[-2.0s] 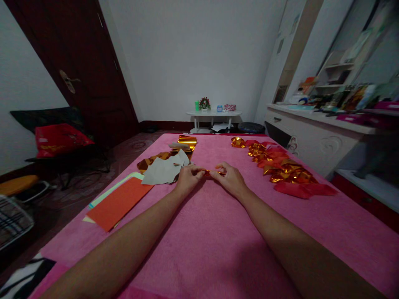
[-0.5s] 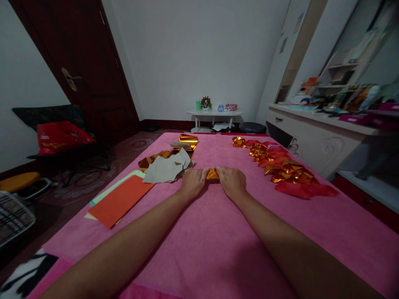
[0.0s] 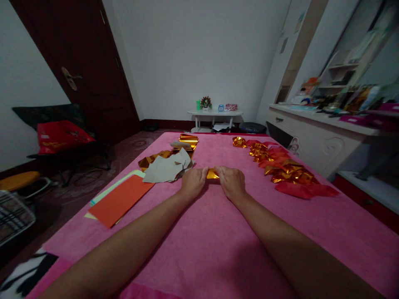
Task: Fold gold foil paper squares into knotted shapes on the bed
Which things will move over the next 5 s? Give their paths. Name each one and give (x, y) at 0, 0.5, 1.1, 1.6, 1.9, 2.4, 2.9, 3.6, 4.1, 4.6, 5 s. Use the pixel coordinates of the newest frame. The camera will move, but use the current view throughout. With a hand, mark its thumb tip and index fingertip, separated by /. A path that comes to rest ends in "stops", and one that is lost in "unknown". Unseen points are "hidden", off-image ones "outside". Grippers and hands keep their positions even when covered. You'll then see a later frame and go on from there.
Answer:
folded gold foil paper: (213, 174) (213, 173) (213, 172) (215, 171) (212, 168) (211, 167) (211, 166) (218, 167) (216, 166) (211, 168) (223, 153)
left hand: (208, 168)/(205, 177) (209, 168)/(207, 177) (207, 166)/(207, 177) (208, 165)/(208, 180) (203, 162)/(205, 177) (203, 160)/(206, 175) (202, 159)/(203, 174) (211, 166)/(206, 180) (209, 164)/(203, 177) (205, 161)/(202, 174) (202, 160)/(209, 177)
right hand: (217, 167)/(216, 172) (219, 165)/(218, 171) (220, 164)/(218, 172) (222, 162)/(221, 172) (221, 163)/(220, 174) (221, 163)/(221, 174) (221, 163)/(221, 175) (226, 161)/(225, 173) (225, 162)/(224, 173) (220, 167)/(221, 178) (233, 154)/(231, 163)

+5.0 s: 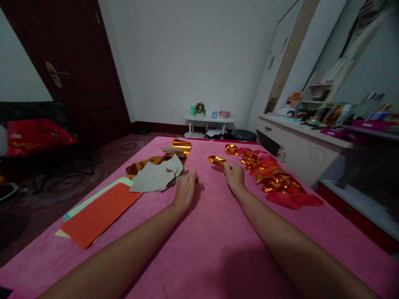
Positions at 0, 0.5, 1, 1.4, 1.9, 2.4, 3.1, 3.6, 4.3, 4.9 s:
gold foil square with grey backing: (153, 177) (153, 177) (153, 177) (153, 177) (159, 174) (156, 174) (204, 173) (208, 179) (204, 178) (202, 174)
left hand: (195, 168)/(202, 187) (203, 173)/(208, 190) (209, 180)/(208, 193) (190, 176)/(185, 165) (169, 172)/(167, 174) (173, 178)/(170, 177) (199, 192)/(200, 191) (196, 184)/(198, 186) (199, 181)/(192, 163) (196, 179)/(198, 175)
right hand: (225, 163)/(223, 171) (239, 154)/(240, 155) (209, 178)/(207, 173) (205, 180)/(202, 177) (206, 181)/(202, 176) (206, 182)/(202, 172) (205, 188)/(202, 188) (204, 192)/(205, 191) (212, 178)/(211, 168) (208, 177)/(205, 173)

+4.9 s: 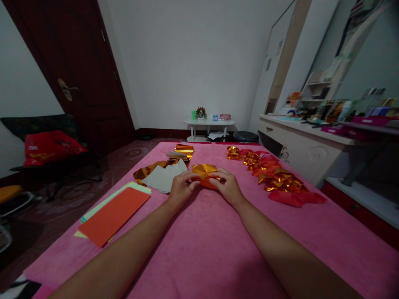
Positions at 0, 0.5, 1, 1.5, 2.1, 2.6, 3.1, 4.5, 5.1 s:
gold foil square with grey backing: (205, 176) (206, 180) (208, 179) (213, 181) (202, 179) (206, 183) (206, 182) (209, 185) (211, 183)
left hand: (200, 181)/(201, 177) (202, 190)/(204, 182) (201, 182)/(204, 181) (195, 171)/(192, 166) (193, 175)/(193, 173) (198, 179)/(200, 177) (196, 179)/(201, 177) (198, 179)/(202, 179) (201, 177)/(203, 181)
right hand: (211, 179)/(208, 175) (211, 181)/(210, 177) (209, 188)/(206, 174) (221, 176)/(213, 174) (222, 170)/(218, 164) (212, 175)/(214, 171) (212, 176)/(213, 175) (215, 173)/(213, 173) (219, 171)/(217, 171)

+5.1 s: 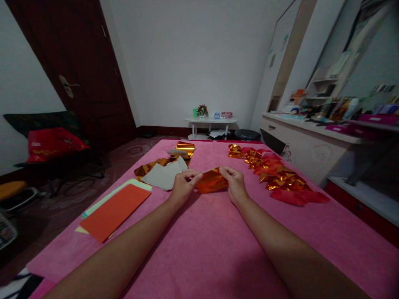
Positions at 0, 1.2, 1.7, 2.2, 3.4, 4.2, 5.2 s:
gold foil square with grey backing: (212, 181) (214, 180) (214, 182) (213, 192) (211, 195) (207, 197) (214, 195)
left hand: (202, 175)/(203, 179) (201, 176)/(201, 177) (202, 175)/(200, 177) (200, 185)/(201, 183) (207, 194)/(218, 191) (208, 196)/(215, 192) (207, 193)/(218, 189)

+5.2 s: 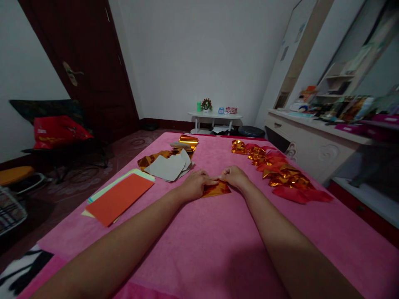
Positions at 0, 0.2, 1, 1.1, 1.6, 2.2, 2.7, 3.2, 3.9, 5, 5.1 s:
gold foil square with grey backing: (216, 189) (216, 186) (213, 172) (213, 170) (212, 166) (209, 158) (210, 153) (225, 151) (228, 152) (210, 172) (211, 171)
left hand: (209, 186)/(220, 183) (207, 183)/(218, 183) (205, 166)/(202, 159) (209, 168)/(208, 164) (212, 170)/(208, 179) (209, 165)/(205, 175) (202, 160)/(200, 171) (189, 157)/(188, 170) (183, 154)/(184, 169) (211, 174)/(209, 174) (207, 169)/(204, 174)
right hand: (220, 177)/(223, 179) (221, 175)/(222, 177) (225, 160)/(228, 165) (227, 159)/(229, 164) (228, 157)/(229, 161) (218, 159)/(219, 173) (222, 158)/(219, 171) (234, 157)/(230, 170) (236, 156)/(233, 169) (216, 165)/(217, 167) (217, 166)/(218, 168)

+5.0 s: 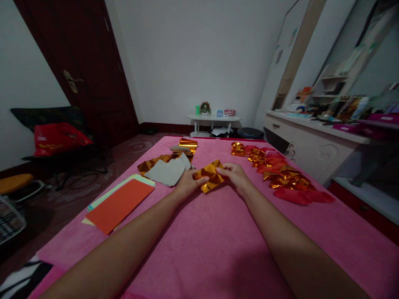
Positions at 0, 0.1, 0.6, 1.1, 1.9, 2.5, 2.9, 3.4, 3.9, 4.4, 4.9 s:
gold foil square with grey backing: (210, 176) (211, 174) (210, 174) (213, 182) stops
left hand: (211, 178)/(209, 178) (207, 172)/(205, 178) (202, 169)/(201, 177) (196, 182)/(206, 181) (213, 188)/(208, 178) (208, 180)/(207, 182) (205, 184)/(206, 182) stops
right hand: (216, 169)/(217, 171) (217, 170)/(218, 171) (219, 170)/(217, 170) (227, 180)/(221, 181) (220, 186)/(217, 179) (220, 187)/(215, 179) (222, 184)/(218, 180) (223, 181)/(218, 179) stops

